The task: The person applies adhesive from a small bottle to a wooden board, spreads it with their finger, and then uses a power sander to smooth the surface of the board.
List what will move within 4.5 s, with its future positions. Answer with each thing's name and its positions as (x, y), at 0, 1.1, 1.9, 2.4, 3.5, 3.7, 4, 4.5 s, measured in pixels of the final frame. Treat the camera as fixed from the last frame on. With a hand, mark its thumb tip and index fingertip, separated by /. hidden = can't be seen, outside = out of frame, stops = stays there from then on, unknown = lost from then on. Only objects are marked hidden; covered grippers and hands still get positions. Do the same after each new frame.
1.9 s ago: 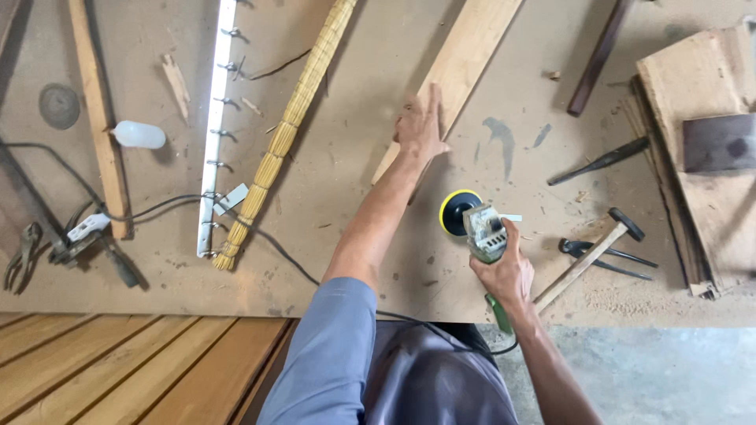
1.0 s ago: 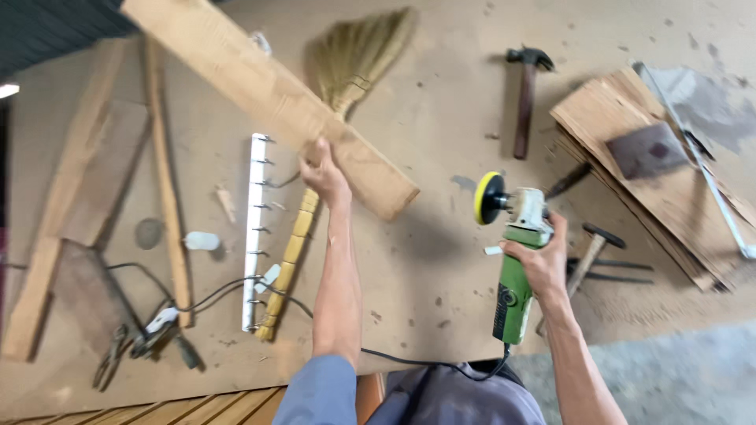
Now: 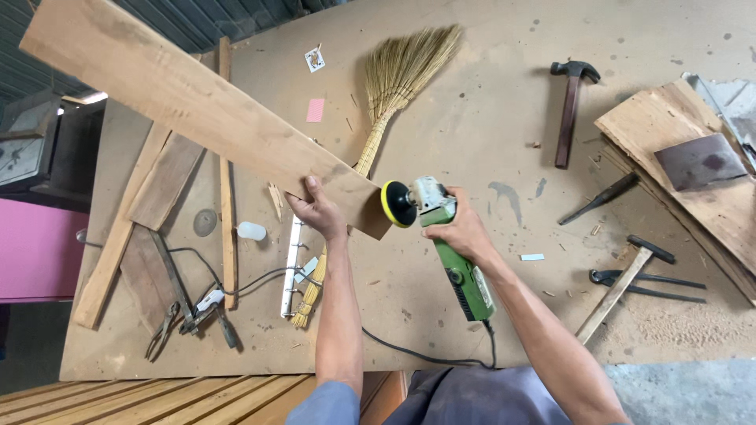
light wooden board: (219, 116) (331, 139) (422, 196) (401, 204) (379, 214) (375, 210) (372, 210) (377, 204)
green power sander with yellow disc: (451, 246) (478, 242) (523, 247) (430, 256) (476, 150) (460, 167) (423, 209) (478, 153)
left hand: (307, 178)/(296, 180) (340, 195)/(334, 194) (369, 281)/(365, 276) (328, 286)/(326, 282) (295, 277)/(305, 284) (290, 268)/(301, 274) (290, 266)/(298, 270) (287, 259)/(296, 264)
right hand: (422, 241)/(440, 199) (455, 239)/(481, 198) (499, 240)/(531, 202) (409, 268)/(412, 224) (454, 153)/(469, 121) (438, 170)/(451, 139) (406, 218)/(406, 180) (456, 154)/(472, 123)

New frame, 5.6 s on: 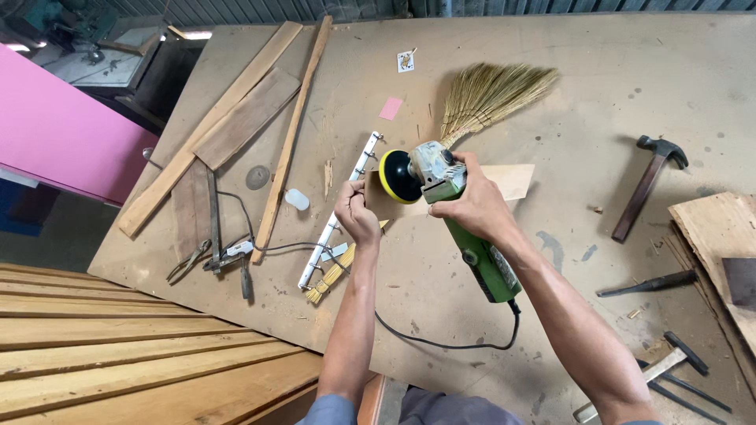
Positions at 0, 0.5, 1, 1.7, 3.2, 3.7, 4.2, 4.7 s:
light wooden board: (455, 189) (459, 184) (460, 183) (433, 185) (436, 240) (435, 245) (434, 228) (457, 249)
green power sander with yellow disc: (464, 220) (488, 212) (469, 215) (561, 208) (424, 285) (495, 262) (581, 279) (604, 317)
left hand: (359, 202)/(372, 192) (361, 193)/(374, 184) (352, 200)/(360, 187) (335, 192)/(342, 195) (321, 258)/(342, 250) (340, 263)/(345, 258) (320, 233)/(339, 242) (351, 230)/(350, 220)
right hand: (430, 218)/(447, 163) (454, 210)/(475, 161) (443, 216)/(459, 166) (539, 195)/(574, 176) (399, 289)/(415, 256) (472, 262)/(497, 227) (584, 258)/(608, 262) (617, 299)/(624, 298)

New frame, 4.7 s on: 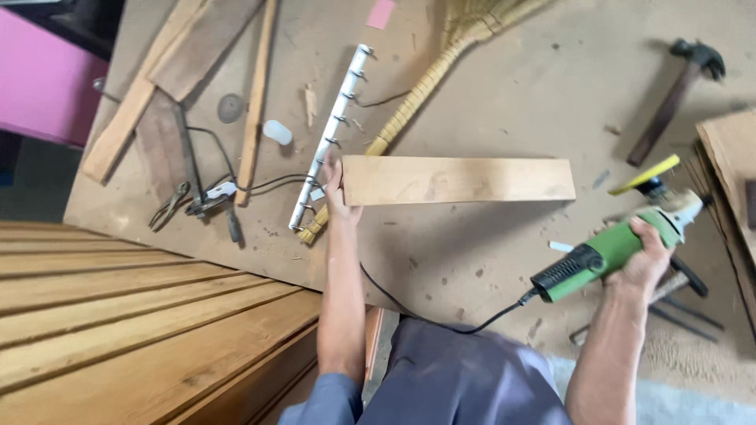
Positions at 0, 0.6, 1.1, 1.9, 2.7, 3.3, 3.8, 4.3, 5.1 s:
light wooden board: (458, 179) (489, 191) (487, 174) (475, 163) (488, 171) (401, 188) (411, 182) stops
green power sander with yellow disc: (614, 246) (619, 252) (627, 280) (579, 260) (603, 276) (597, 250) (553, 193) (535, 185) (560, 207)
left hand: (338, 162)/(336, 151) (379, 190)/(372, 177) (451, 214)/(433, 174) (389, 229)/(376, 201) (454, 190)/(444, 191) (436, 193)/(423, 194) (446, 202)/(443, 161) stops
right hand: (631, 227)/(639, 225) (611, 227)/(663, 231) (631, 259)/(682, 267) (577, 238)/(622, 236) (605, 253)/(653, 264) (588, 228)/(643, 223) (532, 188)/(563, 159) (518, 182)/(542, 153) (538, 199)/(572, 173)

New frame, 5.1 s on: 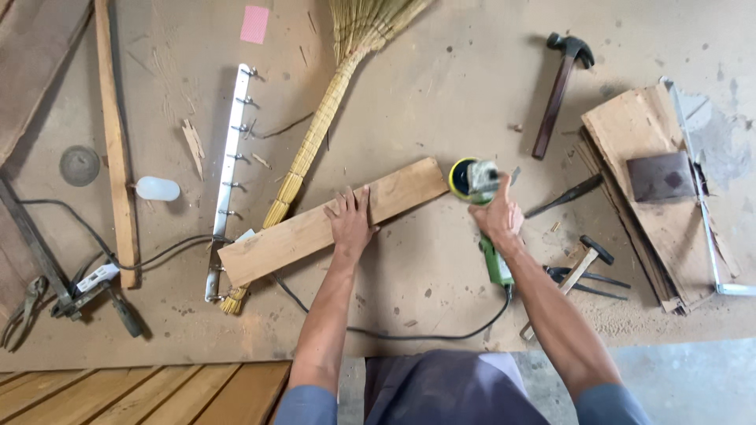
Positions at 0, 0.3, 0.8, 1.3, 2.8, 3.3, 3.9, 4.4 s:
light wooden board: (334, 222) (335, 219) (370, 200) stops
green power sander with yellow disc: (490, 217) (486, 199) (484, 147) (479, 132) (504, 148) (497, 156) (478, 146) (491, 163)
left hand: (379, 234)/(367, 192) (378, 227)/(365, 185) (409, 199)/(393, 165) stops
right hand: (469, 213)/(494, 182) (466, 195)/(489, 165) (460, 141)/(486, 110) (458, 125)/(481, 92) (483, 147)/(508, 113) (475, 158)/(498, 122) (456, 147)/(475, 112) (470, 161)/(491, 128)

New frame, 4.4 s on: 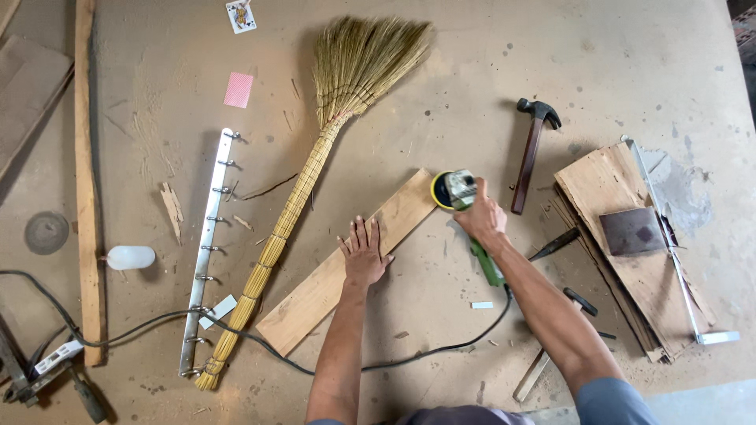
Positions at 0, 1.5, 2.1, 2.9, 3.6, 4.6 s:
light wooden board: (352, 261) (352, 263) (371, 240) (385, 229) (390, 218) (385, 227)
green power sander with yellow disc: (475, 222) (444, 214) (461, 201) (420, 244) (474, 194) (427, 245)
left hand: (393, 261)/(375, 223) (337, 315)/(300, 282) (352, 298)/(316, 263) (339, 311)/(298, 282) (342, 306)/(302, 278) (323, 326)/(289, 289)
right hand: (454, 221)/(473, 188) (425, 212)/(438, 175) (445, 199)/(462, 170) (404, 260)/(405, 208) (451, 194)/(475, 158) (408, 247)/(420, 207)

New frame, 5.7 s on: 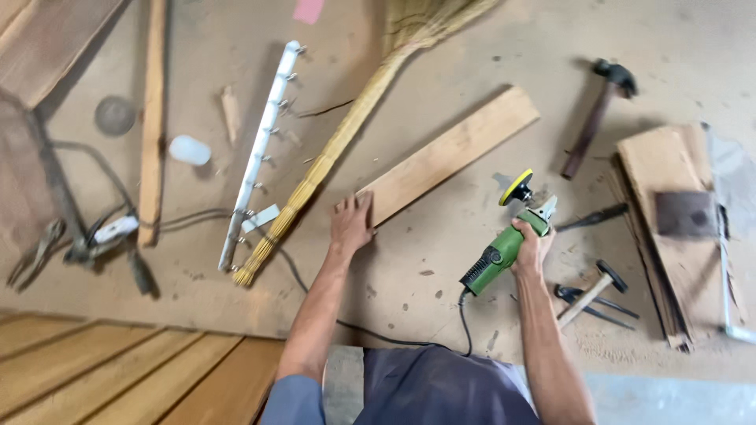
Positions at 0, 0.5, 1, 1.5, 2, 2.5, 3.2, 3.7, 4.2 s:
green power sander with yellow disc: (509, 244) (514, 272) (493, 256) (484, 250) (493, 253) (495, 245) (502, 231) (498, 229) (514, 212)
left hand: (376, 237)/(372, 197) (400, 238)/(393, 227) (493, 308)/(469, 290) (477, 306)/(455, 277) (464, 302)/(461, 275) (455, 291)/(456, 269) (463, 279)/(459, 275) (472, 281)/(461, 279) (370, 248)/(350, 219)
right hand: (507, 224)/(536, 221) (541, 263)/(522, 250) (503, 256)/(486, 246) (465, 258)/(474, 256) (470, 257)/(484, 258) (475, 245)/(488, 245) (479, 231)/(492, 233) (480, 229)/(494, 231) (489, 215)/(509, 222)

